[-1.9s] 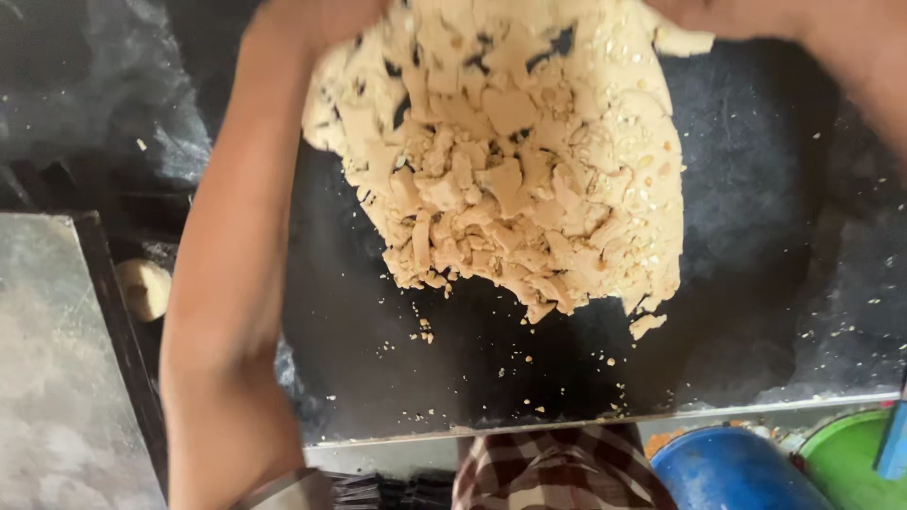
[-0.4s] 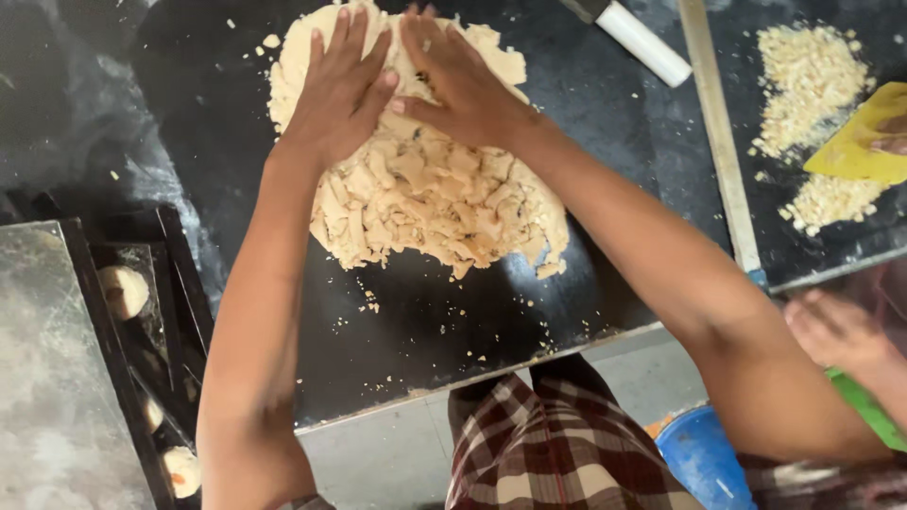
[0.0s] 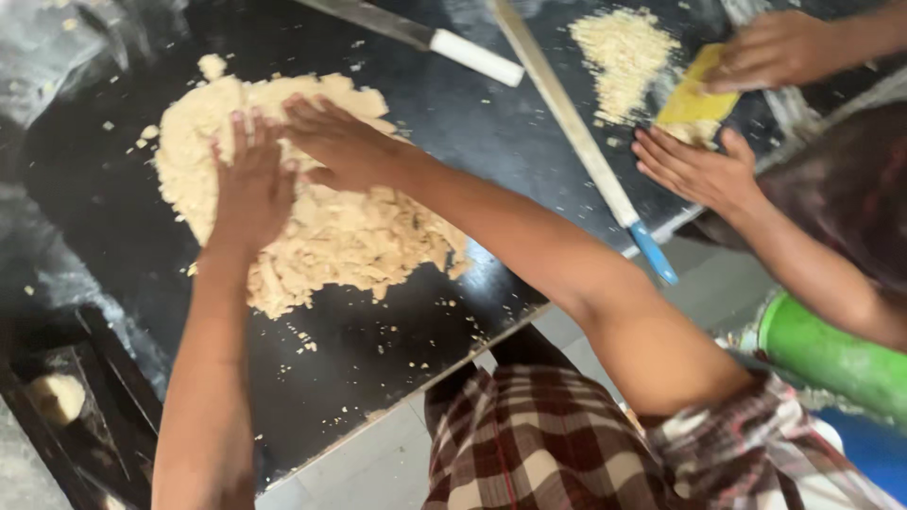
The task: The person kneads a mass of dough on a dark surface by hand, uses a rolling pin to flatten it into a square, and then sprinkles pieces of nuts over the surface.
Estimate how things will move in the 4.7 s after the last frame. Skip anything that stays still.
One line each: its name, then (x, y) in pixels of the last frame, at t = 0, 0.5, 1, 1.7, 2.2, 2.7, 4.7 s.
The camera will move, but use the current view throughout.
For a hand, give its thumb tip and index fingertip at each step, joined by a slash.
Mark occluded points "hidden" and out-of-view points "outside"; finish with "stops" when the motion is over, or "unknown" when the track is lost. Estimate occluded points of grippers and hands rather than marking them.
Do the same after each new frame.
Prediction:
beige dough with nut pieces: (302, 191) (303, 169) (296, 217) (332, 215) (346, 199) (359, 195) (239, 200)
left hand: (294, 168)/(277, 124) (310, 189)/(276, 151) (339, 267)/(301, 236) (433, 290)/(399, 248) (421, 276)/(369, 233) (402, 276)/(345, 218) (80, 266)/(70, 210)
right hand: (310, 177)/(287, 123) (326, 205)/(305, 159) (349, 273)/(313, 234) (463, 295)/(405, 244) (422, 298)/(401, 229) (375, 256)/(365, 207) unknown

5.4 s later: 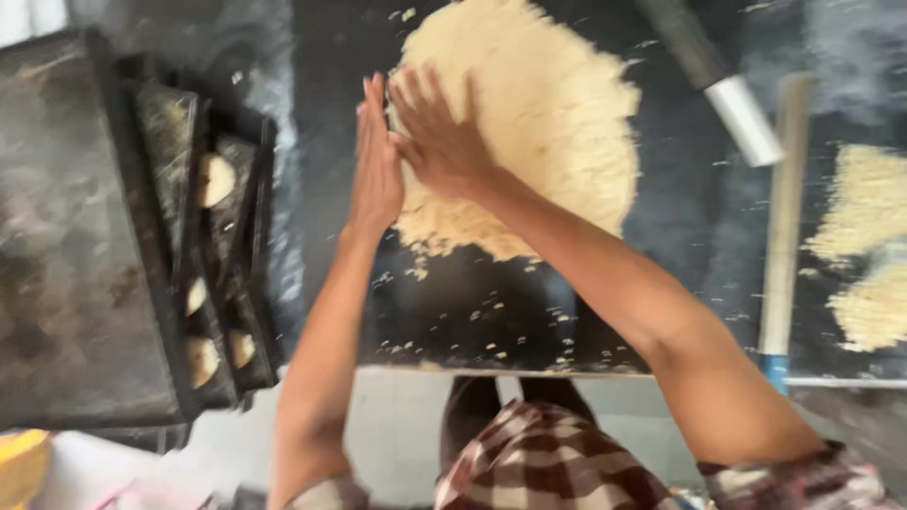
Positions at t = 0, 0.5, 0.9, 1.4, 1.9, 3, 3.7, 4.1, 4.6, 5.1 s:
beige dough with nut pieces: (513, 127) (530, 184) (564, 135) (543, 158) (517, 121) (505, 137) (502, 153) (504, 165) (501, 169) (530, 141)
left hand: (373, 147)/(355, 86) (511, 246)/(517, 195) (549, 194)/(567, 148) (564, 163)/(577, 114) (524, 60)/(511, 25) (519, 183)/(516, 123) (398, 231)/(375, 198) (386, 248)/(366, 203) (474, 294)/(431, 261) (500, 170)/(451, 136)
right hand: (399, 138)/(400, 83) (537, 234)/(562, 181) (568, 168)/(598, 119) (559, 151)/(585, 112) (559, 90)/(595, 42) (531, 130)/(547, 69) (452, 194)/(451, 138) (396, 205)/(379, 156) (454, 221)/(435, 173) (539, 169)/(548, 110)

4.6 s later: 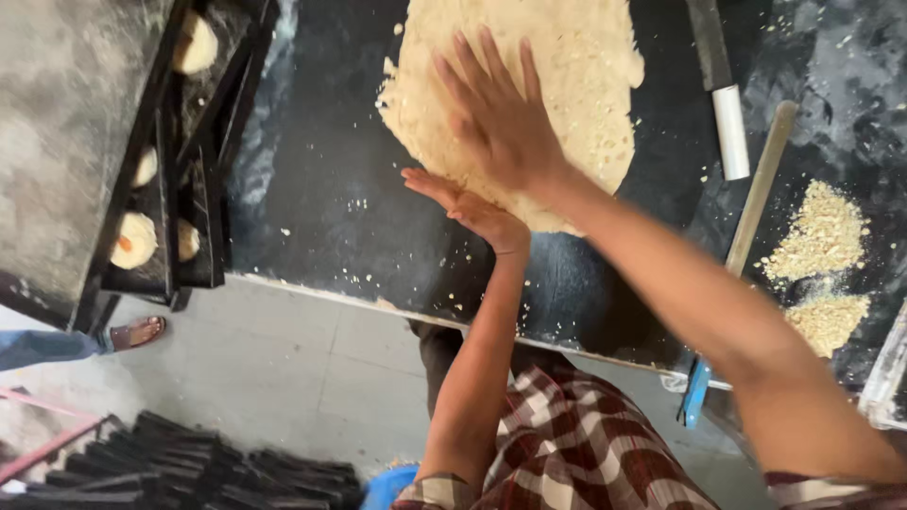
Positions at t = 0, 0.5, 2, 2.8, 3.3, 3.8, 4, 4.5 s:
beige dough with nut pieces: (513, 88) (550, 77) outside (571, 23) outside (504, 0) stops
left hand: (452, 208)/(410, 172) (502, 101)/(464, 50) outside outside outside outside (484, 5)/outside (491, 4)/outside
right hand: (449, 132)/(442, 76) (541, 109)/(565, 54) unknown

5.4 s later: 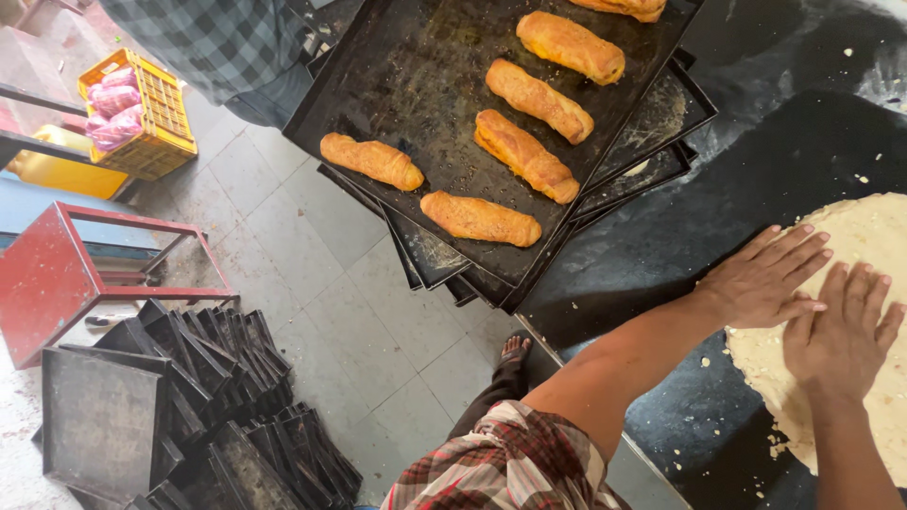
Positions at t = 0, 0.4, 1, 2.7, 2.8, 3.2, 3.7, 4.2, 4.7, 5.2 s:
beige dough with nut pieces: (853, 344) (853, 344) (853, 344) (793, 391) (794, 402) (753, 392) (809, 437) (827, 440) (878, 429) (899, 427)
left hand: (814, 306)/(822, 247) (812, 310)/(818, 251) (811, 307)/(819, 249) (738, 371)/(722, 314) (710, 402)/(669, 344) (715, 458)/(648, 397) (747, 459)/(695, 386) (744, 495)/(797, 480) (832, 484)/(875, 471) outside
right hand: (807, 304)/(844, 265) (804, 305)/(840, 267) (807, 306)/(840, 266) (755, 371)/(769, 345) unknown

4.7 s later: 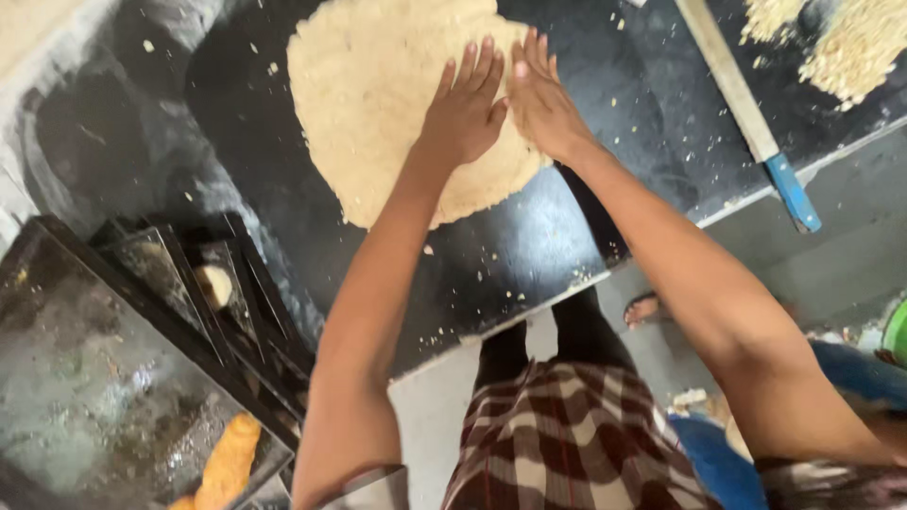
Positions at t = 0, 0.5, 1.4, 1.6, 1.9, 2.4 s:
beige dough with nut pieces: (414, 102) (423, 70) (414, 64) (416, 66) (397, 58) (413, 95)
left hand: (504, 103)/(497, 52) outside (435, 27)/outside (458, 143)/(418, 98) (504, 185)/(465, 118) (538, 208)/(483, 134)
right hand: (520, 68)/(519, 40) (501, 18)/outside outside outside outside (482, 121)/(497, 68)

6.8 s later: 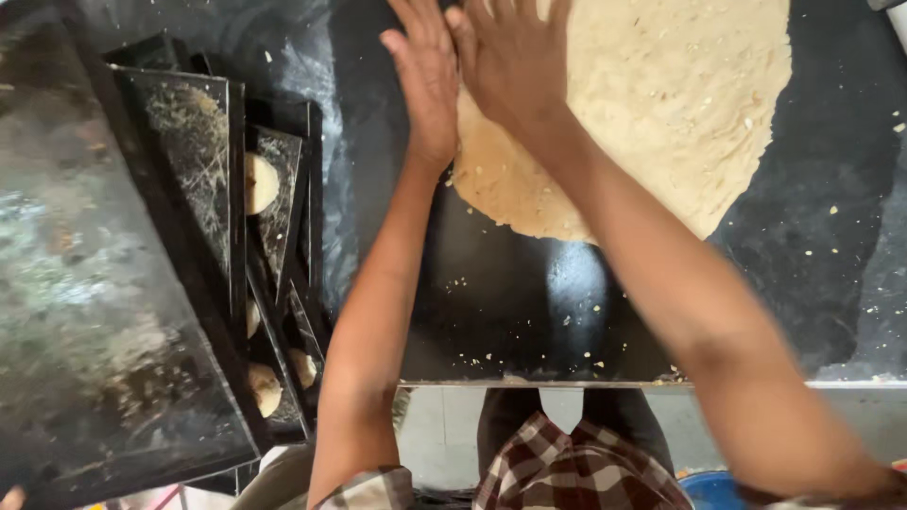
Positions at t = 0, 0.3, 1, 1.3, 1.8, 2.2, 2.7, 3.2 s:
beige dough with nut pieces: (624, 78) (599, 77) (656, 77) (645, 85) (655, 90) (660, 99) (701, 78) (725, 77)
left hand: (389, 44)/outside (370, 66)/(369, 9) (550, 53)/outside (593, 52)/outside (626, 66)/outside (738, 139)/(779, 77) (806, 100)/(842, 36) (841, 56)/(867, 6)
right hand: (462, 2)/(476, 11) (443, 50)/(456, 6) (551, 99)/(591, 26) (626, 39)/outside outside (800, 97)/(835, 55) (889, 135)/(879, 93) outside/(899, 35)

